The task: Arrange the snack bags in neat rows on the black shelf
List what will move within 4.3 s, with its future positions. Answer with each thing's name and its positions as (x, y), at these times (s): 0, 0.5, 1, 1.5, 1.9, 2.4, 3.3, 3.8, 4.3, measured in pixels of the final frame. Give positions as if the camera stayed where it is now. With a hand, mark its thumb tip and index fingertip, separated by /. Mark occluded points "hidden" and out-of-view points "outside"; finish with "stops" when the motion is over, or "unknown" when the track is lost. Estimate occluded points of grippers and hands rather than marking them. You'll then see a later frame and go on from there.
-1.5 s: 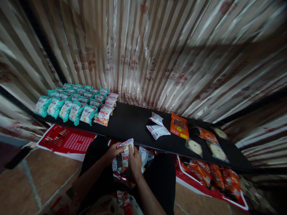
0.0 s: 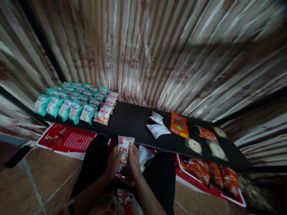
white and orange snack bag with striped edges: (125, 149) (123, 145) (123, 143) (123, 139) (123, 132) (125, 122) (127, 111) (127, 105) (126, 101)
left hand: (122, 149)/(122, 146) (119, 143)/(120, 143) (120, 141)/(121, 140) (119, 146)/(119, 136) (118, 139)/(118, 131) (120, 128)/(120, 122) (122, 115)/(122, 111) (121, 113)/(123, 107) (122, 111)/(124, 105)
right hand: (132, 144)/(126, 146) (126, 148)/(124, 144) (124, 149)/(124, 143) (123, 144)/(124, 138) (123, 138)/(123, 133) (125, 128)/(126, 124) (128, 116)/(128, 114) (128, 110)/(127, 109) (127, 106)/(127, 105)

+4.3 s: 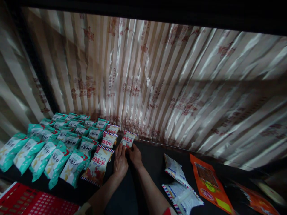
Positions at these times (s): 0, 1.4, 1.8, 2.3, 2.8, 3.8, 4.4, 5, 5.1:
white and orange snack bag with striped edges: (175, 170) (175, 170) (175, 170) (175, 170) (173, 169) (144, 185) (139, 201) outside outside
left hand: (122, 157)/(125, 146) (122, 153)/(123, 144) (126, 159)/(127, 151) (148, 171)/(150, 163) (170, 176)/(170, 172) (139, 192)/(135, 190) (131, 214)/(128, 210) outside unknown
right hand: (128, 148)/(128, 145) (127, 145)/(130, 140) (130, 152)/(131, 146) (157, 165)/(154, 157) (179, 179)/(177, 171) (157, 208)/(154, 191) outside/(150, 211) outside outside

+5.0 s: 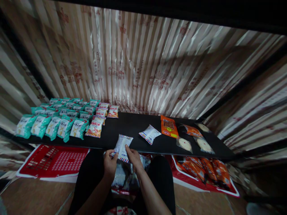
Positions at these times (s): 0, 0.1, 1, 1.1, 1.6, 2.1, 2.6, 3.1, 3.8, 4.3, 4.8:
white and orange snack bag with striped edges: (123, 148) (122, 149) (122, 154) (122, 154) (123, 155) (123, 156) (122, 156) (122, 157) (121, 160) (121, 159) (123, 157)
right hand: (126, 145)/(123, 152) (125, 146)/(123, 153) (122, 151)/(121, 153) (122, 151)/(121, 153) (123, 151)/(123, 157) (126, 150)/(124, 159) (127, 150)/(124, 159) (128, 152)/(129, 143) (120, 165)/(121, 150) (122, 162)/(123, 152) (128, 157)/(126, 153)

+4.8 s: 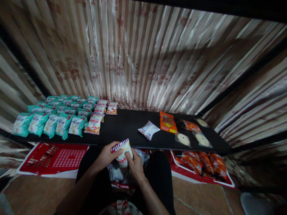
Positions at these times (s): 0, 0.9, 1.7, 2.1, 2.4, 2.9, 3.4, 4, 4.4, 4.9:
white and orange snack bag with striped edges: (122, 153) (122, 153) (122, 151) (121, 150) (119, 148) (118, 144) (118, 140) (116, 133) (116, 128) (115, 122)
left hand: (122, 150)/(122, 145) (124, 151)/(121, 148) (122, 153)/(120, 149) (119, 151)/(118, 147) (118, 147)/(118, 145) (115, 143)/(116, 141) (114, 147)/(114, 145) (110, 140)/(111, 137) (109, 135)/(110, 133) (109, 129)/(110, 126)
right hand: (127, 152)/(125, 149) (128, 149)/(125, 153) (127, 147)/(124, 150) (126, 146)/(122, 149) (123, 148)/(120, 147) (119, 149)/(120, 143) (118, 146)/(120, 141) (115, 139)/(117, 136) (115, 134)/(116, 133) (116, 128)/(117, 126)

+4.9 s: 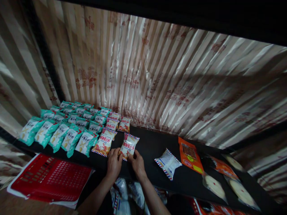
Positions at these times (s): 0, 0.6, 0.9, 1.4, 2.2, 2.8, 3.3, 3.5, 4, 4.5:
white and orange snack bag with striped edges: (129, 146) (128, 136) (128, 133) (125, 129) (124, 129) (124, 128) (122, 131) stops
left hand: (120, 154)/(121, 149) (122, 150)/(124, 142) (123, 148)/(124, 139) (122, 145)/(123, 137) (121, 146)/(122, 137) (121, 146)/(122, 138) (125, 150)/(126, 143) (127, 157)/(130, 150) (141, 190)/(145, 179) outside/(147, 208)
right hand: (129, 154)/(129, 150) (128, 142)/(128, 140) (127, 139)/(128, 138) (125, 136)/(126, 134) (124, 135)/(127, 130) (126, 136)/(129, 133) (129, 146)/(130, 141) (132, 152)/(131, 147) (143, 183)/(139, 172) (154, 206)/(149, 196)

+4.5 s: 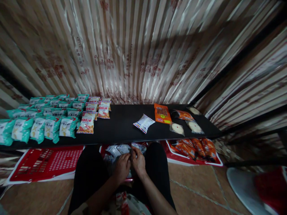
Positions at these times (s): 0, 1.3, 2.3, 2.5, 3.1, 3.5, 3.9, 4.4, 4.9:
white and orange snack bag with striped edges: (124, 150) (126, 161) (120, 158) (119, 158) (120, 163) (121, 165) (121, 166) (117, 164) (116, 165)
left hand: (128, 161)/(131, 155) (119, 155)/(119, 158) (110, 153)/(111, 152) (108, 155)/(109, 150) (113, 165)/(118, 160) (120, 187)/(119, 162) (112, 177)/(119, 163) (111, 171)/(117, 160) (114, 165)/(117, 159)
right hand: (134, 152)/(131, 148) (134, 152)/(136, 149) (126, 148)/(126, 148) (125, 148)/(125, 148) (121, 150)/(123, 153) (122, 152)/(123, 156) (120, 152)/(122, 158) (119, 153)/(117, 156) (118, 162)/(115, 156)

